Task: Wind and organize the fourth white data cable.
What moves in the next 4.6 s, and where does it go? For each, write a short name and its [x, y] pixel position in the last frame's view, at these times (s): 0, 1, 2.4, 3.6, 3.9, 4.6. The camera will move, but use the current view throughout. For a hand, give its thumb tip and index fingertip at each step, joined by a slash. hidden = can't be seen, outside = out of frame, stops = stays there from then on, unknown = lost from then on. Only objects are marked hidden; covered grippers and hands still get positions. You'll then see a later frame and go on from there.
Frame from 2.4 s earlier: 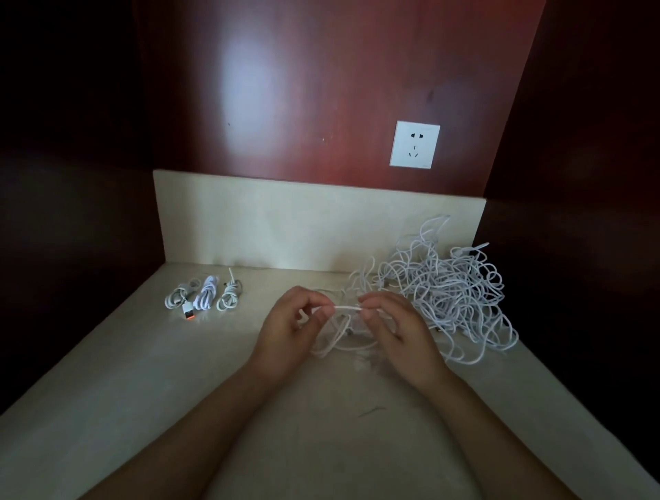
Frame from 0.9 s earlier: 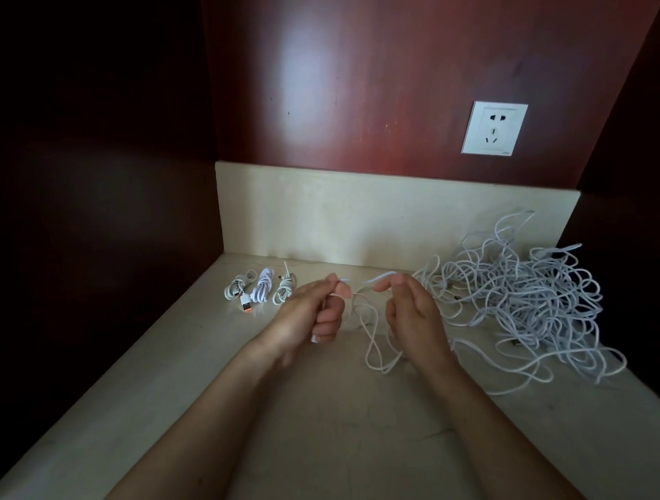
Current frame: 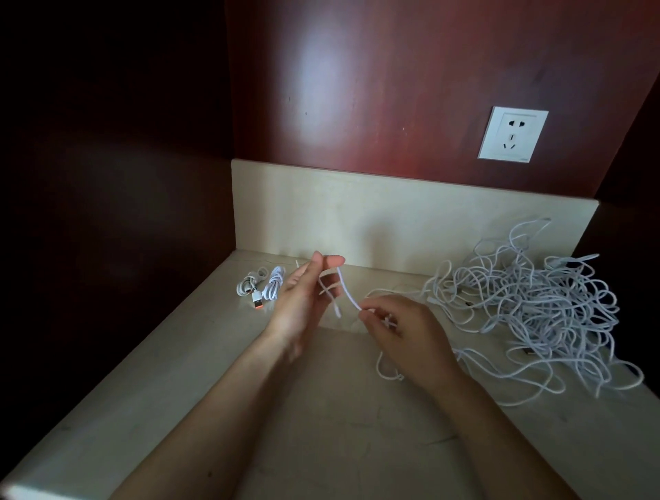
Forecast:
white USB cable with orange plug insert: [345, 289] [331, 322] [365, 327] [315, 330] [321, 334] [354, 307]
left hand: [322, 255]/[343, 264] [302, 259]/[331, 280] [379, 303]/[382, 335] [269, 252]/[283, 278] [313, 275]/[320, 298] [371, 296]/[351, 326]
right hand: [364, 311]/[355, 309] [361, 304]/[359, 315] [384, 283]/[386, 289] [341, 352]/[339, 349] [344, 332]/[336, 334] [372, 299]/[361, 296]

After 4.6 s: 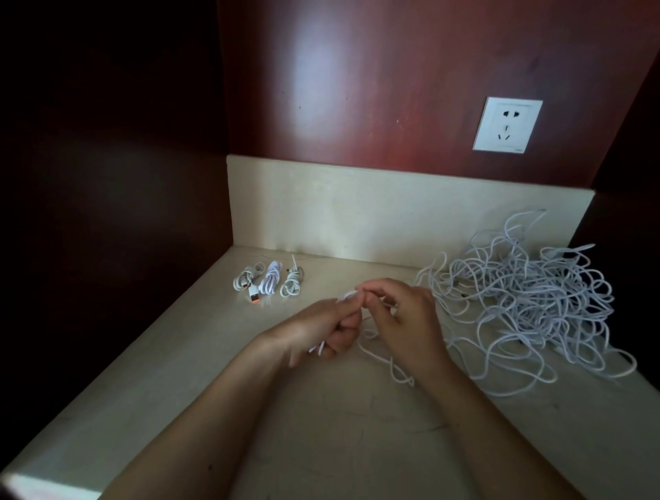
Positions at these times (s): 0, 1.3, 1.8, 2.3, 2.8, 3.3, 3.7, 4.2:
white USB cable with orange plug insert: [348, 299] [314, 329] [329, 339] [328, 273] [290, 295] [323, 322] [336, 318] [318, 275]
left hand: [365, 288]/[345, 317] [309, 256]/[300, 283] [367, 293]/[348, 331] [320, 256]/[351, 267] [264, 240]/[282, 260] [328, 263]/[320, 303] [347, 292]/[350, 327] [324, 258]/[342, 292]
right hand: [366, 291]/[355, 288] [328, 327]/[317, 328] [365, 294]/[369, 298] [363, 294]/[366, 298] [339, 327]/[337, 321] [336, 314]/[346, 316] [359, 297]/[357, 294] [362, 298]/[362, 294]

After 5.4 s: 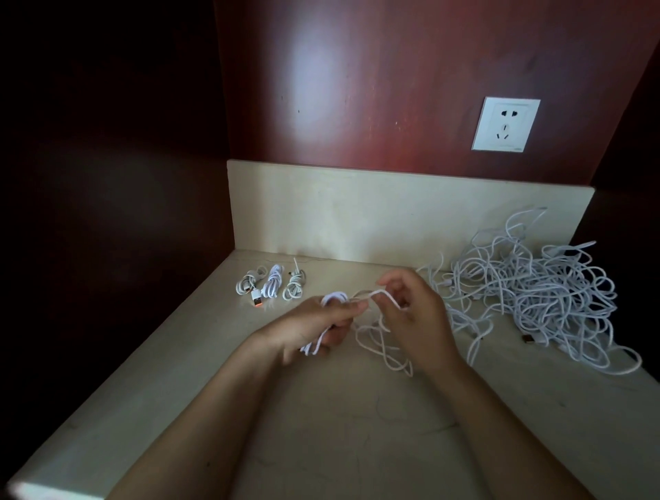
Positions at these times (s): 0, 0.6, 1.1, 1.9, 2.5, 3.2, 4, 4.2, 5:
white USB cable with orange plug insert: [330, 312] [311, 289] [338, 324] [299, 291] [339, 323] [297, 275] [290, 283] [307, 294] [343, 298]
left hand: [370, 297]/[338, 324] [337, 268]/[351, 269] [354, 281]/[354, 330] [277, 249]/[309, 257] [354, 286]/[351, 323] [309, 247]/[331, 259] [277, 238]/[292, 261] [309, 250]/[318, 275] [362, 284]/[368, 306]
right hand: [375, 294]/[377, 290] [363, 295]/[360, 304] [392, 273]/[375, 282] [337, 322]/[338, 332] [362, 305]/[365, 316] [387, 296]/[387, 308] [362, 313]/[367, 325] [355, 318]/[358, 283] [366, 289]/[357, 278]

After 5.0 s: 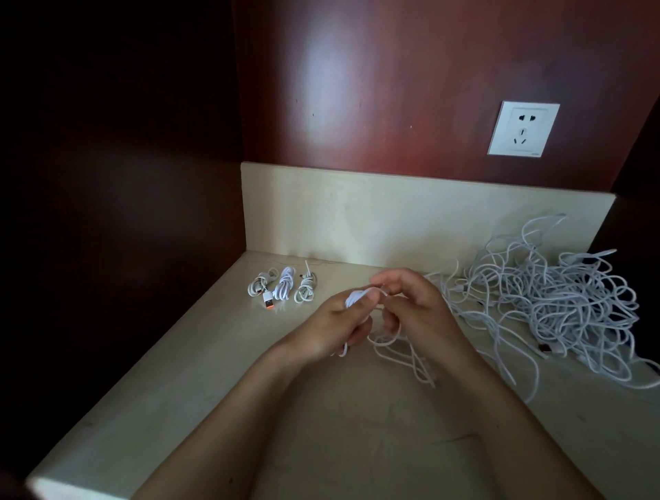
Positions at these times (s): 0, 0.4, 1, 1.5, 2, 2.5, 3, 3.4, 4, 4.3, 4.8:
white USB cable with orange plug insert: [357, 302] [365, 318] [374, 308] [371, 300] [377, 310] [352, 291] [376, 325] [374, 306] [353, 306] [367, 331] [355, 289]
left hand: [377, 289]/[382, 311] [383, 345]/[390, 339] [387, 315]/[385, 315] [361, 264]/[348, 295] [368, 278]/[349, 302] [337, 259]/[328, 288] [379, 284]/[354, 312] [357, 264]/[354, 298] [351, 269]/[333, 297] [369, 276]/[351, 315] [322, 254]/[336, 273]
right hand: [380, 294]/[371, 282] [380, 310]/[357, 303] [377, 286]/[374, 292] [382, 281]/[373, 286] [381, 287]/[376, 290] [342, 322]/[351, 343] [391, 279]/[378, 292] [372, 299]/[369, 299] [352, 313]/[352, 319] [372, 297]/[373, 301] [349, 318]/[337, 323]

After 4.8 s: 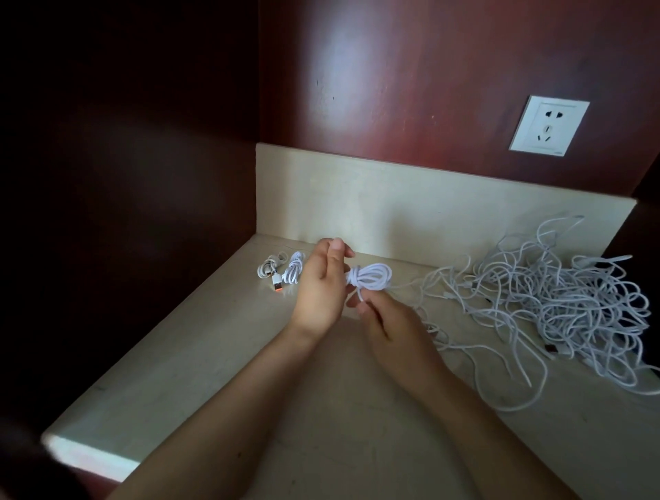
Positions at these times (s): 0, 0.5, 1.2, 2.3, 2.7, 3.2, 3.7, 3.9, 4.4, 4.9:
white USB cable with orange plug insert: [367, 276] [364, 299] [375, 280] [386, 290] [376, 285] [385, 287] [387, 287] [386, 291] [387, 299] [390, 282]
left hand: [337, 240]/[350, 260] [358, 262]/[359, 260] [349, 245]/[364, 258] [381, 280]/[390, 280] [374, 270]/[383, 273] [385, 271]/[398, 272] [388, 272]/[401, 273] [386, 275]/[402, 275] [385, 284]/[400, 276] [382, 269]/[395, 256]
right hand: [360, 305]/[347, 309] [365, 307]/[367, 317] [373, 293]/[379, 295] [392, 285]/[399, 284] [397, 280]/[393, 272] [409, 276]/[410, 266] [401, 282]/[396, 274] [403, 283]/[396, 275] [405, 289]/[407, 283] [400, 279]/[404, 264]

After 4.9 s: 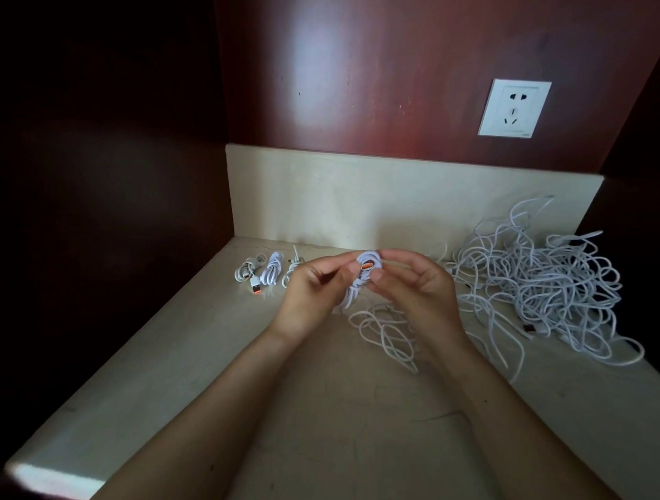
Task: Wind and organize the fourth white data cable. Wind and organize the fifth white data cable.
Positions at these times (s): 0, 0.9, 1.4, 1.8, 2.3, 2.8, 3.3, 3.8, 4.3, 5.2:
white USB cable with orange plug insert: [362, 275] [361, 288] [351, 278] [327, 266] [313, 267] [317, 260] stops
thin white data cable: [388, 335] [388, 335] [388, 335] [388, 335] [388, 335] [386, 335] [416, 325] [397, 335] [368, 334] [380, 349]
left hand: [355, 263]/[367, 249] [359, 278]/[366, 260] [357, 290]/[348, 274] [338, 284]/[337, 260] [320, 284]/[321, 278] [355, 294]/[354, 295] [351, 253]/[353, 272] [337, 258]/[328, 268] [319, 252]/[321, 252] [287, 242]/[329, 248]
right hand: [373, 272]/[376, 257] [377, 276]/[377, 268] [372, 274]/[369, 265] [340, 250]/[329, 252] [326, 255]/[315, 251] [353, 295]/[357, 297] [412, 265]/[405, 265] [384, 276]/[380, 281] [347, 315]/[341, 323] [368, 298]/[360, 306]

